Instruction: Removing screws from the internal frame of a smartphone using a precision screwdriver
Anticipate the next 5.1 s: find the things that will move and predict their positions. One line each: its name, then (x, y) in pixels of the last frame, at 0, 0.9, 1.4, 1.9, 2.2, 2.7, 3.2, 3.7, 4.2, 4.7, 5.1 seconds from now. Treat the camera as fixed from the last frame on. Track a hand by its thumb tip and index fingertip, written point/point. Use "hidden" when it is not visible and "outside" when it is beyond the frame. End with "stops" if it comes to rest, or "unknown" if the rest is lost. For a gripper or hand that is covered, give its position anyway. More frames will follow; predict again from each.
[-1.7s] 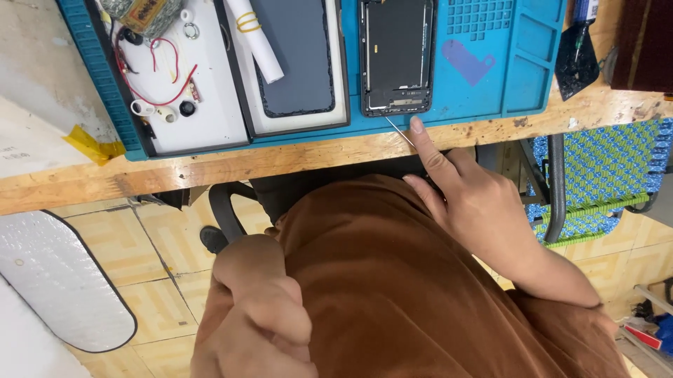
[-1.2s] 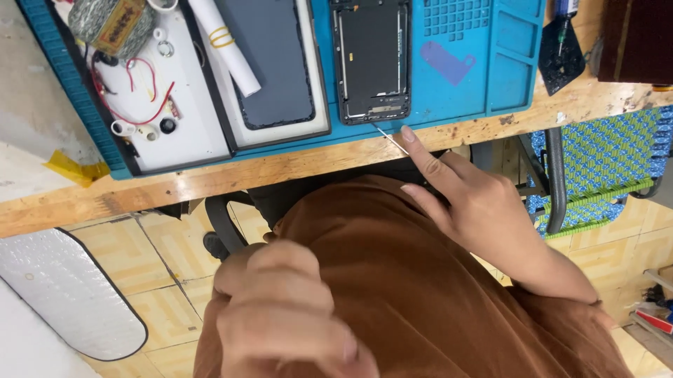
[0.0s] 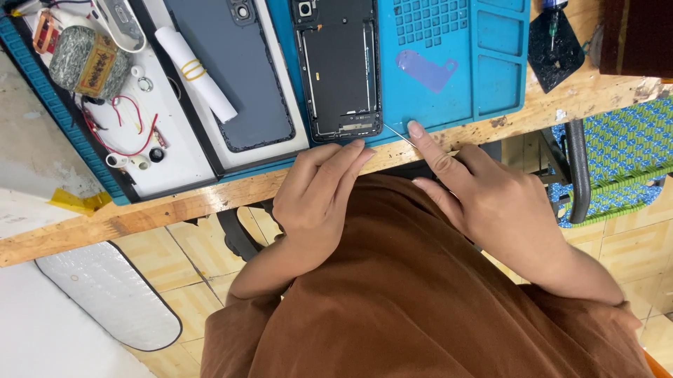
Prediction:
black-handled precision screwdriver: (433, 163) (431, 159) (437, 164) (400, 279) (391, 293) (416, 277) (436, 71) (432, 63) outside (533, 62) (530, 147)
purple plastic pry card: (426, 71) (426, 71) (426, 71) (426, 71) (426, 71) (426, 71) (426, 71) (411, 79) outside hidden hidden
left hand: (368, 151)/(356, 143) (365, 154)/(358, 143) (369, 216)/(348, 216) (340, 304)/(340, 303) (326, 308)/(331, 304) (249, 308)/(249, 305) (156, 227)/(157, 226) (145, 214)/(146, 212) (117, 203)/(116, 205) (175, 243)/(173, 234) (341, 116)/(391, 102)
right hand: (418, 184)/(416, 131) (418, 180)/(414, 125) (420, 182)/(425, 125) (395, 287)/(354, 262) (385, 308)/(339, 286) (415, 290)/(377, 279) (414, 107)/(433, 86) (418, 89)/(436, 70) outside unknown

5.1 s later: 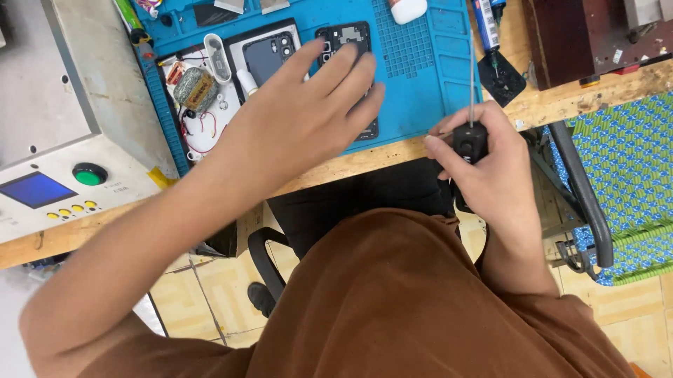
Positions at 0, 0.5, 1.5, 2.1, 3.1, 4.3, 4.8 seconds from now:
black-handled precision screwdriver: (471, 126) (548, 144) (504, 152) (481, 144) (461, 116) (451, 114) (444, 116)
opened black smartphone: (348, 81) (351, 86) (376, 86) (419, 88) (399, 87) stops
left hand: (338, 106)/(365, 90) (324, 99)/(390, 80) (352, 116)/(412, 78) (405, 111)/(435, 73) (394, 147)/(343, 106) stops
right hand: (428, 141)/(447, 136) (504, 152)/(525, 145) (480, 173)/(483, 159) (472, 161)/(467, 119) (446, 129)/(449, 75) (436, 130)/(434, 77) (433, 134)/(430, 80)

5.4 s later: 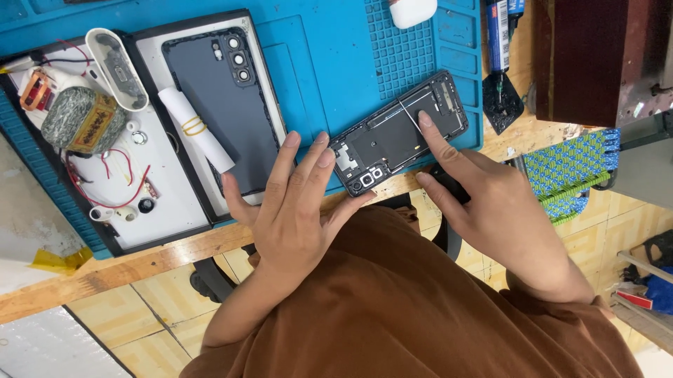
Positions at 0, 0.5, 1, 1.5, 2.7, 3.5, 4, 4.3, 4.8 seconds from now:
black-handled precision screwdriver: (436, 164) (431, 166) (422, 170) (416, 172) (407, 180) (394, 184) (390, 186) stops
right hand: (423, 182)/(423, 119) (417, 187)/(416, 124) (410, 190)/(406, 130) (405, 194)/(399, 133) (399, 198)/(388, 140) (389, 203)/(373, 147) (383, 205)/(368, 147) stops

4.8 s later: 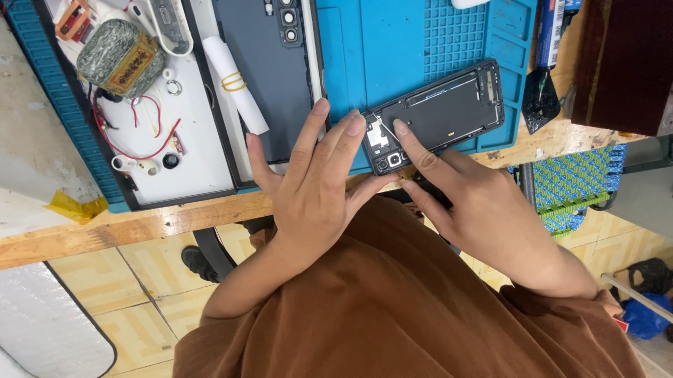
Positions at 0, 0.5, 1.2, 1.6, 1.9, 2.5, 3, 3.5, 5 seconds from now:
black-handled precision screwdriver: (419, 172) (417, 172) (411, 176) (412, 175) (413, 175) (416, 175) (413, 178) (416, 177) (433, 263)
left hand: (403, 168)/(358, 125) (402, 169)/(358, 127) (399, 169)/(358, 129) (403, 168)/(360, 128) (400, 169)/(359, 129) (398, 167)/(356, 131) (400, 167)/(356, 132) (401, 166)/(357, 130) (378, 265)/(380, 263)
right hand: (407, 190)/(400, 129) (405, 191)/(398, 130) (401, 191)/(392, 133) (403, 193)/(392, 133) (405, 193)/(393, 133) (408, 192)/(395, 132) (405, 199)/(390, 137) (408, 192)/(395, 133) (436, 278)/(391, 242)

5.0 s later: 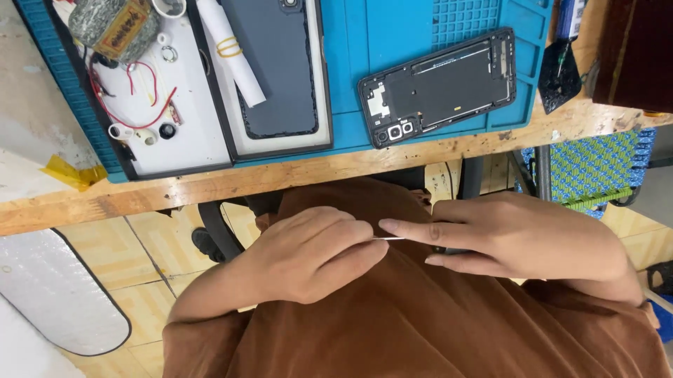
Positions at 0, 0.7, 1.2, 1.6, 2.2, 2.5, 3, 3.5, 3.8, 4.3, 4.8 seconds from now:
black-handled precision screwdriver: (433, 245) (426, 292) (476, 146) (446, 114) (443, 114) (452, 140) (414, 188) (414, 184) (415, 180) stops
left hand: (373, 242)/(376, 241) (343, 316)/(351, 309) (272, 256)/(275, 242) (374, 162)/(355, 160) (377, 145)/(354, 138) (375, 137)/(352, 134) (375, 140)/(350, 134) stops
right hand: (436, 260)/(390, 221) (441, 323)/(380, 292) (480, 195)/(445, 139) (455, 131)/(412, 84) (451, 132)/(407, 83) (456, 155)/(415, 110) (410, 208)/(395, 151) (407, 203)/(397, 145) (409, 199)/(397, 143) (413, 198)/(395, 145) (417, 197)/(397, 146)

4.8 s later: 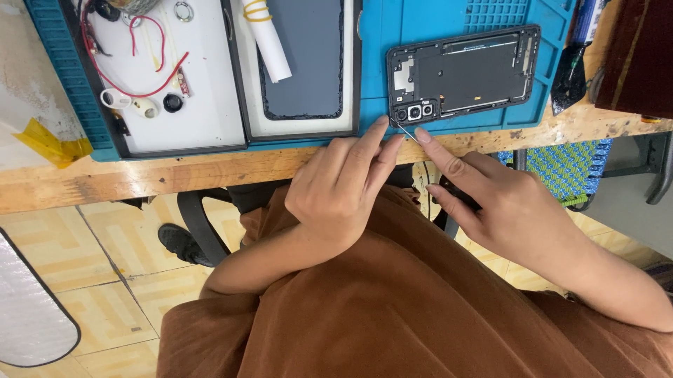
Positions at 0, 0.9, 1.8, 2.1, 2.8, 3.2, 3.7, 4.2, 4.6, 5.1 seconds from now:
black-handled precision screwdriver: (442, 175) (441, 177) (434, 177) (438, 179) (427, 180) (429, 180) (437, 180) (441, 182) (438, 180) (429, 180)
right hand: (435, 192)/(423, 139) (433, 195)/(421, 141) (420, 194)/(422, 136) (425, 196)/(425, 143) (413, 190)/(425, 147) (413, 189)/(429, 146) (417, 187)/(443, 147) (424, 189)/(445, 144) (420, 188)/(438, 144) (414, 187)/(432, 145)

